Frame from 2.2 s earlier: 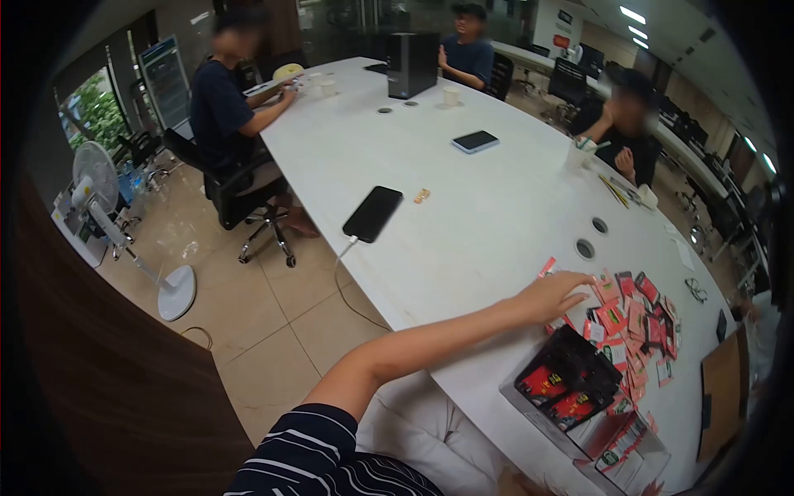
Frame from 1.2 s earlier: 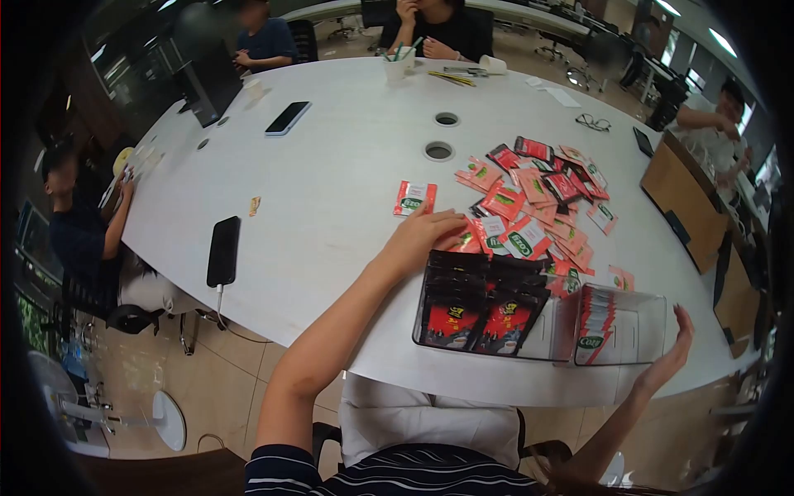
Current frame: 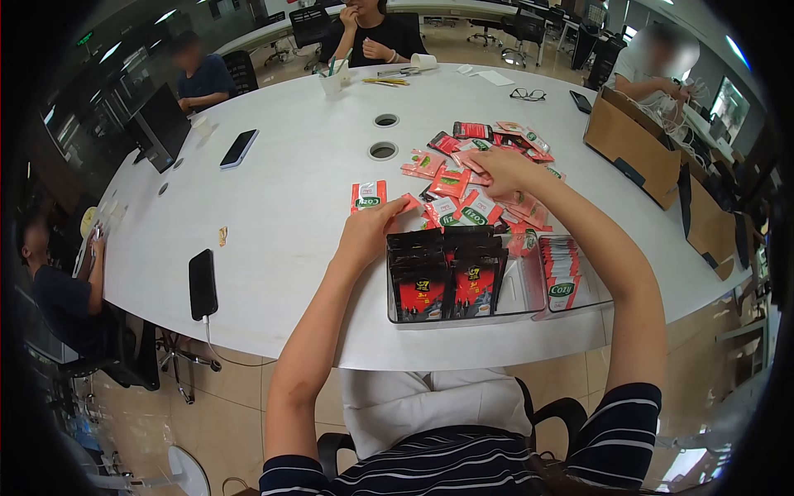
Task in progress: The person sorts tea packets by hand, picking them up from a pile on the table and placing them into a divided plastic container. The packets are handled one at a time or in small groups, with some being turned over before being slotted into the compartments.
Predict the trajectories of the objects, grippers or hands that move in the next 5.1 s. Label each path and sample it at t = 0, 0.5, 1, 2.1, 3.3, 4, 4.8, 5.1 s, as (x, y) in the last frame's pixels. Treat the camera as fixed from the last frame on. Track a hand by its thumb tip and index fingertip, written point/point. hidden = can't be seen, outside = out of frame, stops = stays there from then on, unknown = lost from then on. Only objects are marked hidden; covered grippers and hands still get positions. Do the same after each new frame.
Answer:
bunch of pink Cozy tea packets: (474, 159) (478, 158) (475, 151) (528, 170) (552, 168) (524, 250) (511, 258) (545, 292)
pink Cozy tea packet: hidden hidden hidden hidden hidden hidden (587, 256) (651, 236)
left hand: (391, 221)/(406, 200) (396, 228)/(407, 205) (392, 227)/(406, 209) (391, 229)/(406, 211) (402, 191)/(402, 161) (524, 256)/(537, 250) (516, 280)/(521, 266) (538, 310)/(552, 269)
right hand: (493, 189)/(474, 164) (505, 168)/(502, 159) (491, 134)/(494, 125) (522, 178)/(529, 176) (566, 175)/(556, 165) (556, 260)/(541, 227) (610, 249)/(610, 236) (651, 252)/(654, 238)

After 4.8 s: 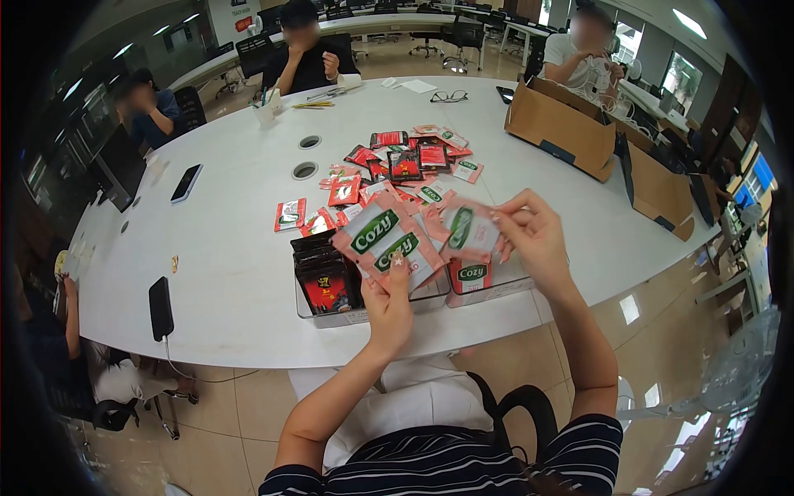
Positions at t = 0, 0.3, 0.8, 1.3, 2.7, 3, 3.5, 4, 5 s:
clear plastic bin of black sachets: (347, 283) (365, 274) (325, 283) (290, 292) stops
clear plastic bin of Cozy tea packets: (496, 267) (503, 256) (474, 265) (434, 272) (427, 275) stops
bunch of pink Cozy tea packets: (390, 243) (433, 272) (404, 279) (354, 299) (350, 325) (388, 321) (402, 325) (403, 330) (408, 330)
pink Cozy tea packet: (469, 229) (571, 204) (545, 226) (520, 241) (462, 243) (447, 249) hidden hidden hidden
pink Cozy tea packet: hidden hidden hidden hidden hidden hidden (482, 228) (464, 241) (467, 242)
left hand: (396, 262)/(404, 250) (432, 291)/(434, 248) (396, 292)/(381, 259) (350, 300)/(329, 279) (355, 337)/(358, 322) (398, 338)/(407, 339) (396, 332)/(398, 321) (397, 334)/(399, 315) (404, 336)/(408, 320)
right hand: (498, 219)/(497, 207) (574, 221)/(576, 206) (549, 239)/(545, 231) (516, 251)/(524, 235) (466, 240)/(464, 214) (415, 305)/(411, 278) (496, 222)/(495, 215) (474, 248)/(471, 218) (445, 274)/(463, 264)

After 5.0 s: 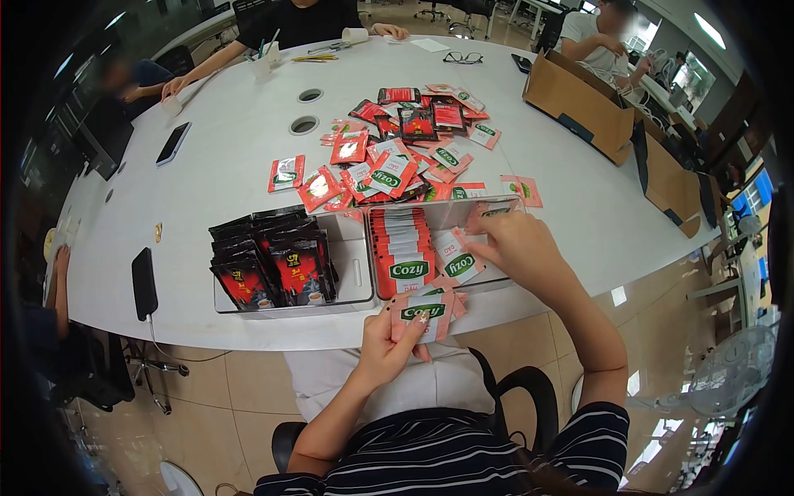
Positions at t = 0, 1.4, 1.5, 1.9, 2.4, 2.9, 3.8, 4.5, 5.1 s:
pink Cozy tea packet: (458, 258) (492, 235) (483, 220) (489, 220) (487, 220) hidden hidden hidden hidden
right hand: (467, 249)/(487, 239) (502, 237)/(511, 225) (499, 231)/(506, 220) (493, 220)/(501, 184) (453, 290)/(455, 266) (535, 215)/(534, 202) (499, 217)/(504, 183) (474, 284)/(462, 262) (468, 302)/(472, 281)

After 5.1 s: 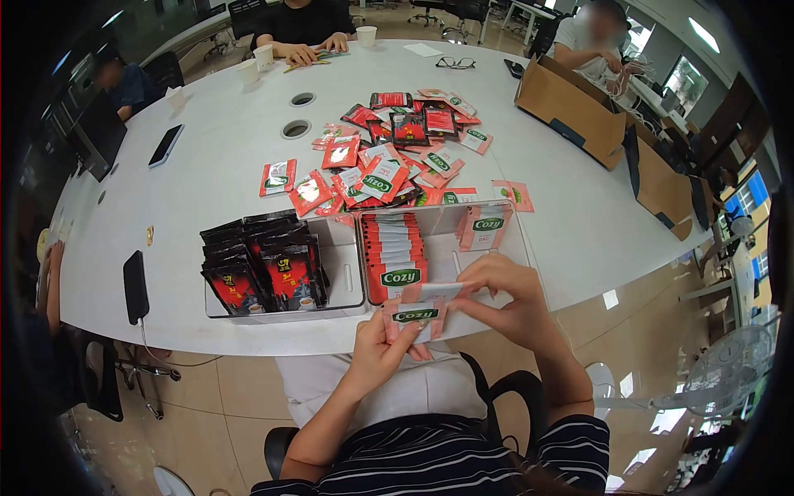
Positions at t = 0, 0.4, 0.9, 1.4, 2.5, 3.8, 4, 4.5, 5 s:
bunch of pink Cozy tea packets: (414, 319) (420, 319) (422, 320) (421, 327) (427, 314) (488, 231) stops
pink Cozy tea packet: (437, 293) (512, 230) (488, 234) (490, 230) (491, 225) hidden hidden hidden hidden
pink peach tea packet: (512, 195) (512, 195) (512, 195) (512, 195) (512, 195) (512, 195) (512, 195) (513, 196) (445, 157)
left hand: (414, 323)/(417, 309) (422, 327)/(421, 320) (419, 329)/(421, 318) (427, 335)/(429, 326) (429, 334)/(434, 313) (432, 332)/(438, 317) stops
right hand: (459, 307)/(463, 286) (522, 243)/(524, 210) (497, 253)/(495, 236) (490, 230)/(499, 205) (445, 310)/(447, 291) (490, 242)/(492, 203) (507, 223)/(517, 189) (513, 207)/(514, 176) (461, 163)/(460, 152)

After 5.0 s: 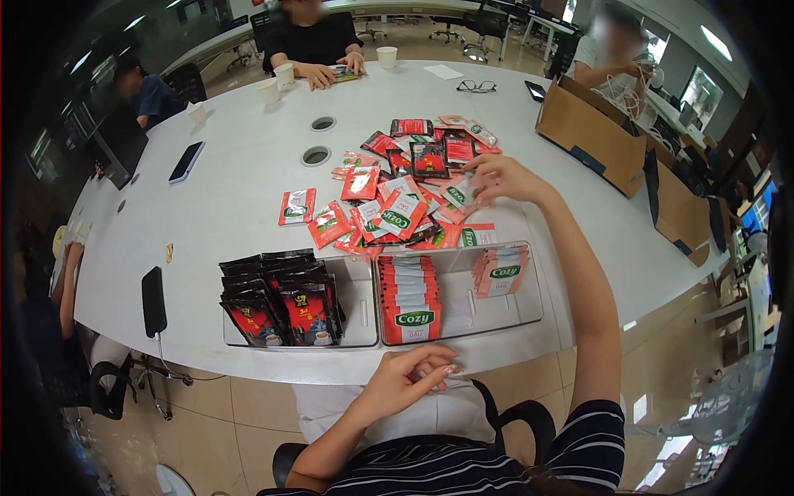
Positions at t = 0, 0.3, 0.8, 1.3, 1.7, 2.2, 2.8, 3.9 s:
pink peach tea packet: (464, 192) (459, 204) (463, 211) (461, 211) (491, 148) (495, 164) (502, 168) (514, 300)
bunch of pink Cozy tea packets: hidden (456, 211) (459, 216) (460, 217) (494, 161) (499, 175) (486, 198) (386, 340)
left hand: (446, 371)/(451, 358) (447, 370)/(455, 355) (444, 370)/(456, 354) (452, 367)/(457, 355) (451, 367)/(455, 354) (450, 367)/(456, 354) (441, 376)/(448, 356) (382, 353)/(372, 314)
right hand: (479, 199)/(479, 187) (471, 219)/(452, 184) (475, 226)/(433, 188) (468, 229)/(446, 192) (492, 158)/(496, 147) (494, 172)/(497, 161) (501, 185)/(491, 169) (524, 294)/(525, 254)

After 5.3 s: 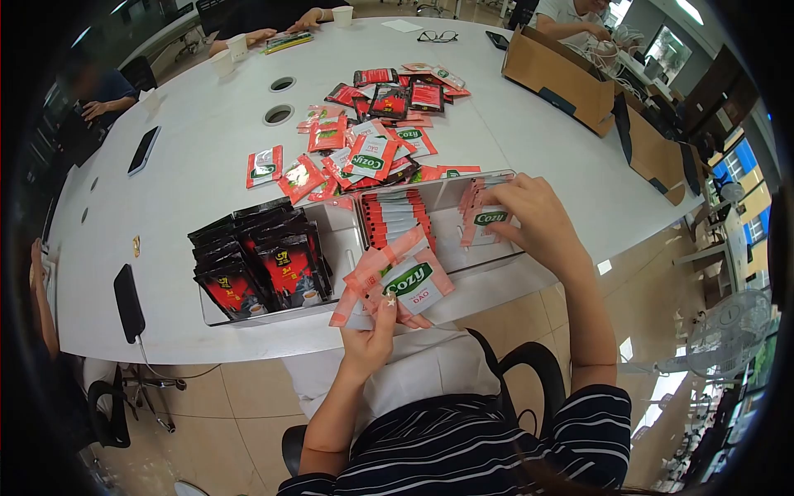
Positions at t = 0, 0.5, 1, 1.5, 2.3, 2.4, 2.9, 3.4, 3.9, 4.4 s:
pink peach tea packet: (489, 223) (492, 211) (492, 206) (492, 206) hidden hidden hidden hidden hidden hidden
bunch of pink Cozy tea packets: (392, 281) (392, 282) (391, 283) (384, 285) (393, 285) (393, 285) (371, 294) (379, 294) stops
pink Cozy tea packet: (414, 281) (415, 283) (416, 283) (493, 253) (496, 213) (497, 213) (496, 206) hidden hidden hidden
pink Cozy tea packet: hidden hidden hidden (402, 277) (412, 277) (411, 276) (428, 271) (499, 216) stops
left hand: (388, 300)/(382, 267) (391, 299)/(386, 268) (391, 303)/(388, 268) (362, 303)/(370, 267) (376, 297)/(391, 271) (380, 296)/(397, 270) (372, 303)/(402, 269) (373, 302)/(412, 282) (380, 301)/(397, 263) (374, 312)/(403, 273)
right hand: (498, 230)/(495, 208) (498, 219)/(496, 183) (452, 263)/(456, 231) (506, 250)/(507, 233) (507, 218)/(508, 184) (495, 222)/(500, 189) (469, 260)/(463, 242) (515, 221)/(519, 202) (499, 230)/(503, 210) (500, 223)/(501, 185)

